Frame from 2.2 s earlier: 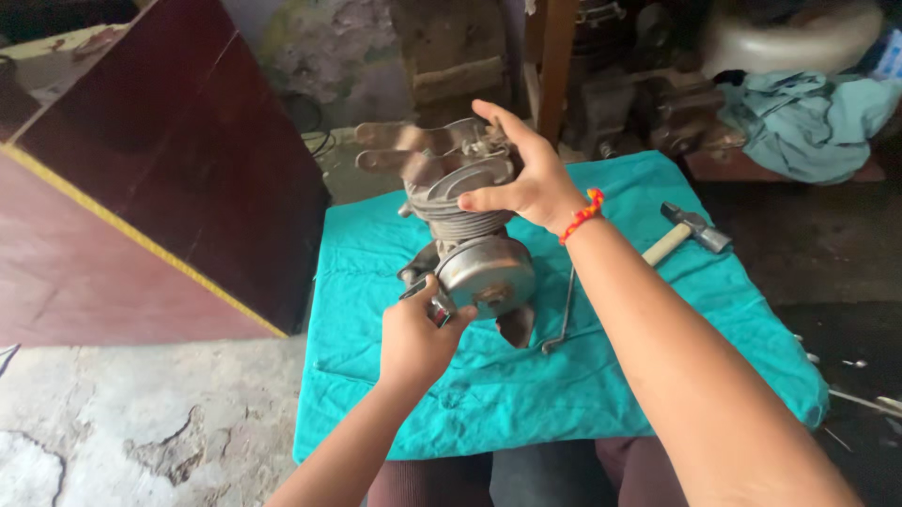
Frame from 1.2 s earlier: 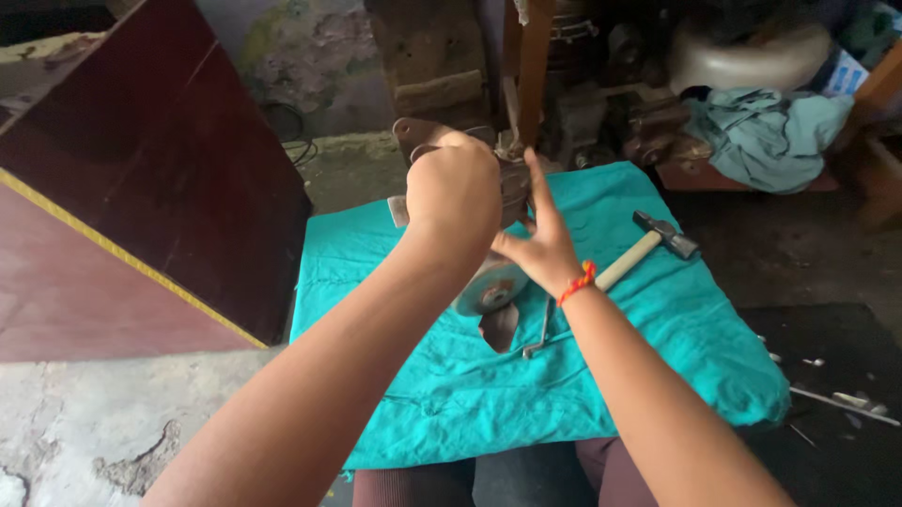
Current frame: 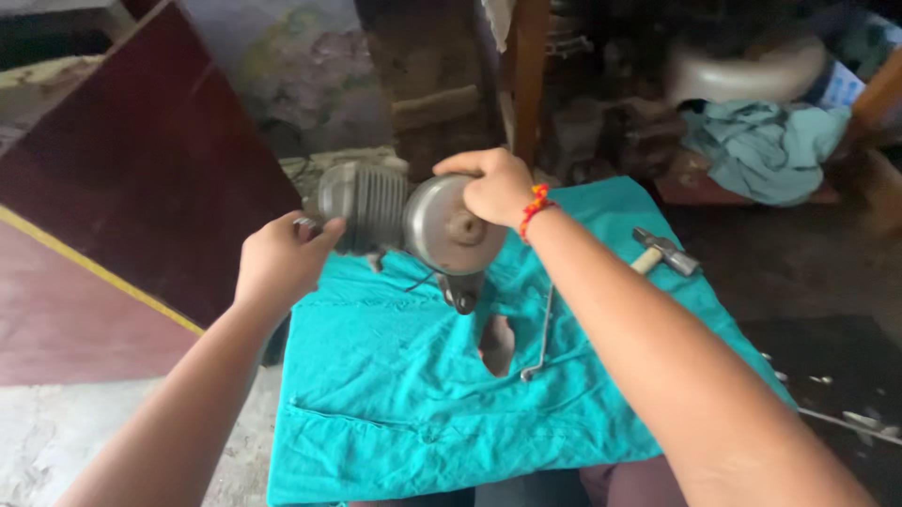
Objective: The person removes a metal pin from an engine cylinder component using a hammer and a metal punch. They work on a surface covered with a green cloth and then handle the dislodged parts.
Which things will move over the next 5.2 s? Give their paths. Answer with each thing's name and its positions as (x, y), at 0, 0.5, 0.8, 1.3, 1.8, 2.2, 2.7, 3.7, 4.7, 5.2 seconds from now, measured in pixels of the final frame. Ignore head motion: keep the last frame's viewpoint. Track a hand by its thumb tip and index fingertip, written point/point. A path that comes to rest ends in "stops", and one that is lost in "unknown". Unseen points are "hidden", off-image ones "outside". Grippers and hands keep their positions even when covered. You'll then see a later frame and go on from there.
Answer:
finned metal engine assembly with round drum: (403, 220) (383, 253) (384, 257) (388, 263) (397, 283) (397, 286) (392, 288) (325, 281) stops
red metal punch: (304, 230) (305, 320) (326, 341) (349, 290) (427, 204) (426, 206) (427, 213) (430, 211) (417, 206) (408, 207)
wooden-handled hammer: (648, 261) (648, 261) (648, 261) (648, 261) (648, 261) (648, 261) (648, 261) (644, 290) (319, 66) (408, 62)
left hand: (345, 227)/(321, 250) (331, 288)/(332, 304) (355, 315)/(352, 343) (391, 283)/(378, 309) (430, 177)/(440, 180) (432, 166)/(439, 184) (438, 181)/(439, 198) (446, 183)/(439, 200) (439, 184)/(431, 195) (416, 178)/(421, 189)
right hand: (476, 190)/(445, 169) (462, 177)/(449, 194) (437, 175)/(446, 205) (451, 185)/(451, 205) (455, 182)/(451, 208) (461, 184)/(450, 209) (462, 186)/(451, 211) (602, 312)/(628, 292) (464, 21)/(447, 121) (509, 9)/(475, 95)

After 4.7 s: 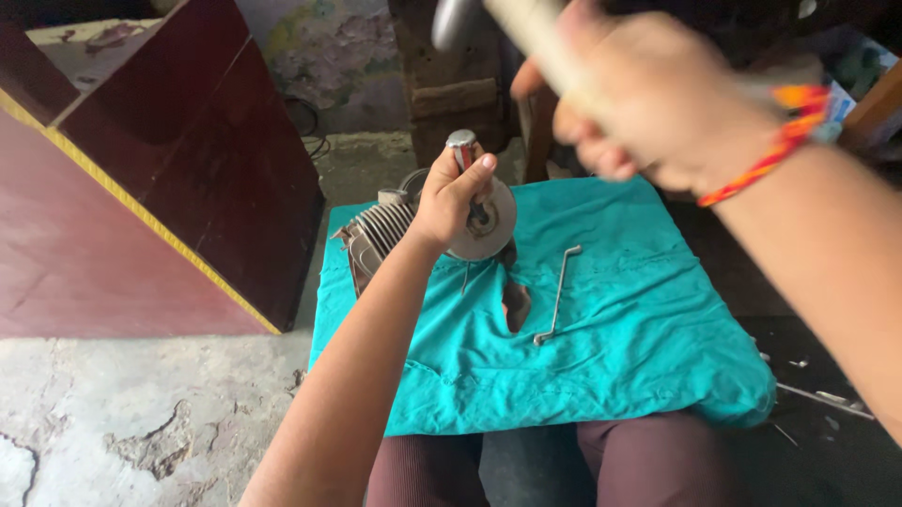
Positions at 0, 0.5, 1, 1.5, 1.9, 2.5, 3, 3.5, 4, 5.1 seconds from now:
wooden-handled hammer: (533, 35) (591, 37) (539, 100) (501, 107) (504, 122) (536, 19) (539, 13) (514, 121) (508, 114) (585, 80)
left hand: (490, 157)/(481, 167) (470, 150)/(471, 161) (464, 153)/(460, 172) (483, 159)/(477, 170) (487, 172)/(480, 177) (489, 176)/(479, 183) (493, 171)/(481, 179) (496, 171)/(485, 182) (492, 169)/(484, 177) (482, 156)/(479, 169)
right hand: (568, 13)/(532, 94) (619, 7)/(566, 73) (561, 109)/(526, 144) (526, 111)/(505, 145) (526, 128)/(521, 161) (573, 26)/(522, 68) (587, 28)/(549, 93) (529, 108)/(533, 165) (540, 108)/(541, 173) (639, 90)/(586, 167)

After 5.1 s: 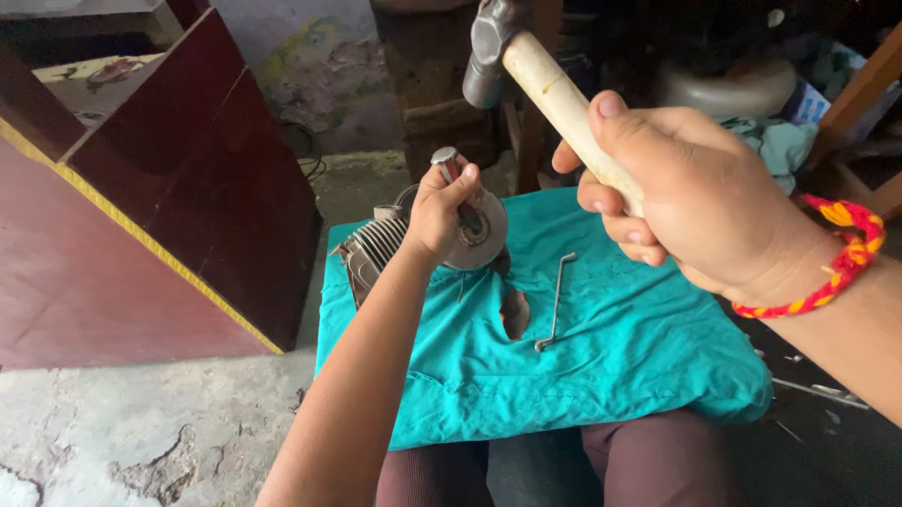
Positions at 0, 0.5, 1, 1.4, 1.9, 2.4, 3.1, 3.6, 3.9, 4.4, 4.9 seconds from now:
wooden-handled hammer: (552, 96) (545, 115) (494, 113) (456, 129) (448, 129) (489, 49) (584, 102) (542, 120) (475, 68) outside outside
left hand: (470, 167)/(468, 179) (475, 170)/(469, 181) (467, 170)/(463, 183) (475, 176)/(466, 188) (475, 178)/(470, 186) (494, 189)/(484, 196) (464, 157)/(464, 189) (474, 161)/(465, 192) stops
right hand: (610, 100)/(567, 174) (587, 127)/(556, 189) (527, 119)/(515, 176) (478, 97)/(492, 157) (479, 125)/(503, 168) (541, 39)/(535, 119) (636, 114)/(587, 170) (586, 150)/(560, 201) (520, 101)/(511, 155) outside/(584, 60) (537, 16)/(541, 81)

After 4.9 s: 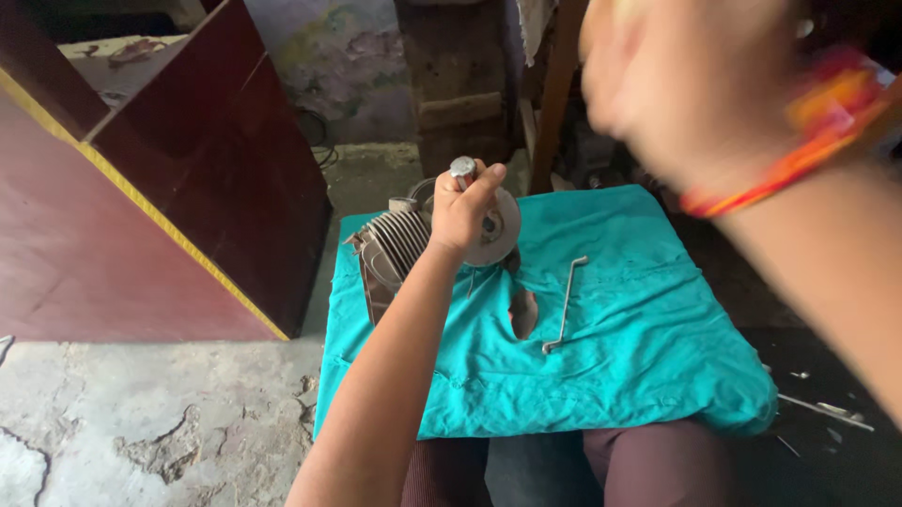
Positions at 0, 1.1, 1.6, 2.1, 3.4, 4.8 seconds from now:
red metal punch: (468, 189) (431, 195) (480, 182) (480, 196) (465, 194) (470, 193)
wooden-handled hammer: (620, 14) (644, 263) (633, 270) (633, 270) (508, 48) (561, 107)
left hand: (498, 167)/(486, 194) (413, 144)/(423, 182) (493, 147)/(485, 178) (501, 168)/(488, 193) (492, 180)/(484, 199) (492, 170)/(480, 195)
right hand: (579, 30)/(577, 93) (646, 272)/(635, 289) (637, 288)/(628, 301) (636, 289)/(627, 302) (585, 109)/(561, 163) (601, 142)/(579, 189)

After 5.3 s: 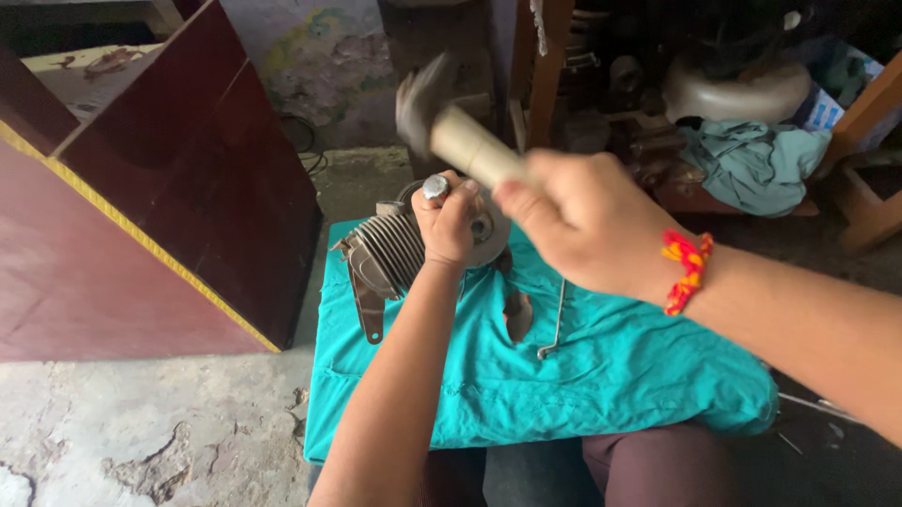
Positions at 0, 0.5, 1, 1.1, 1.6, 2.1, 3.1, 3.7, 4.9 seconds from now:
finned metal engine assembly with round drum: (410, 242) (410, 242) (410, 242) (410, 242) (440, 249) (448, 245) (411, 243) stops
red metal punch: (444, 203) (454, 206) (439, 192) (431, 191) (446, 166) (465, 184) (470, 169) stops
wooden-handled hammer: (476, 152) (474, 182) (605, 83) (621, 132) (641, 274) (624, 277) (617, 280) (618, 282) (478, 106)
left hand: (469, 187)/(466, 203) (483, 199)/(484, 207) (437, 150)/(437, 187) (427, 141)/(429, 177) (471, 166)/(454, 162) (498, 196)/(473, 179) (495, 133)/(481, 149) (508, 153)/(472, 177) (504, 156)/(475, 176)
right hand: (494, 188)/(521, 209) (489, 193)/(534, 221) (647, 133)/(609, 177) (656, 185)/(626, 212) (642, 295)/(635, 309) (631, 298)/(631, 304) (624, 302)/(628, 310) (625, 302)/(628, 306) (499, 123)/(517, 164)

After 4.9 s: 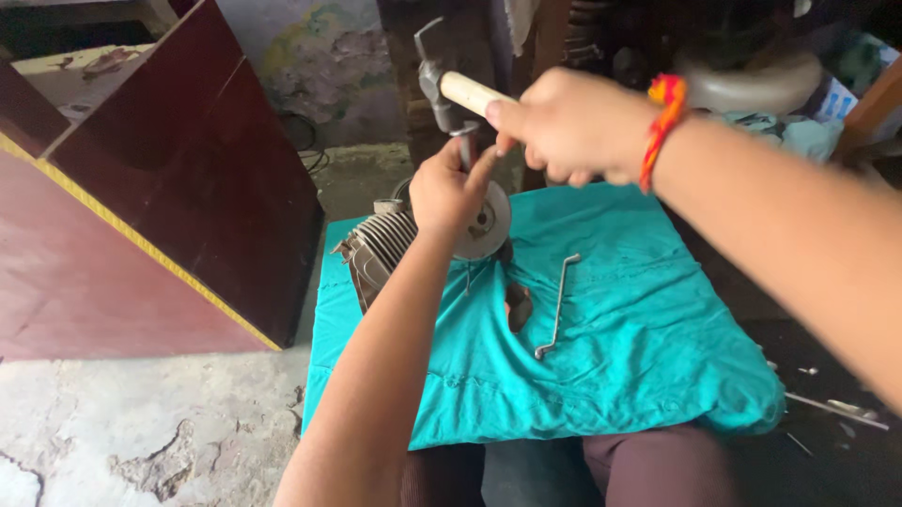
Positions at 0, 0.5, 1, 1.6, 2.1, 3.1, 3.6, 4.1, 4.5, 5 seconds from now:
red metal punch: (469, 166) (485, 184) (454, 161) (468, 171) (466, 170) (463, 181) (463, 178) (446, 162) (474, 171) (460, 167)
wooden-handled hammer: (472, 97) (486, 169) (662, 8) (542, 71) (524, 70) outside (522, 48) (628, 105) (613, 128) (619, 148)
left hand: (502, 148)/(473, 170) (507, 175)/(477, 182) (466, 117)/(464, 147) (491, 145)/(477, 167) (491, 141)/(478, 166) (499, 167)/(469, 187) (490, 178)/(462, 197) (450, 121)/(450, 136) (491, 141)/(488, 156) (478, 131)/(474, 160)
right hand: (494, 114)/(514, 157) (507, 138)/(539, 180) outside/(643, 5) (575, 80)/(560, 138) (557, 70)/(550, 133) (580, 12)/(566, 82) (580, 46)/(568, 136) (665, 124)/(630, 177) (659, 148)/(622, 202) (667, 171)/(629, 226)

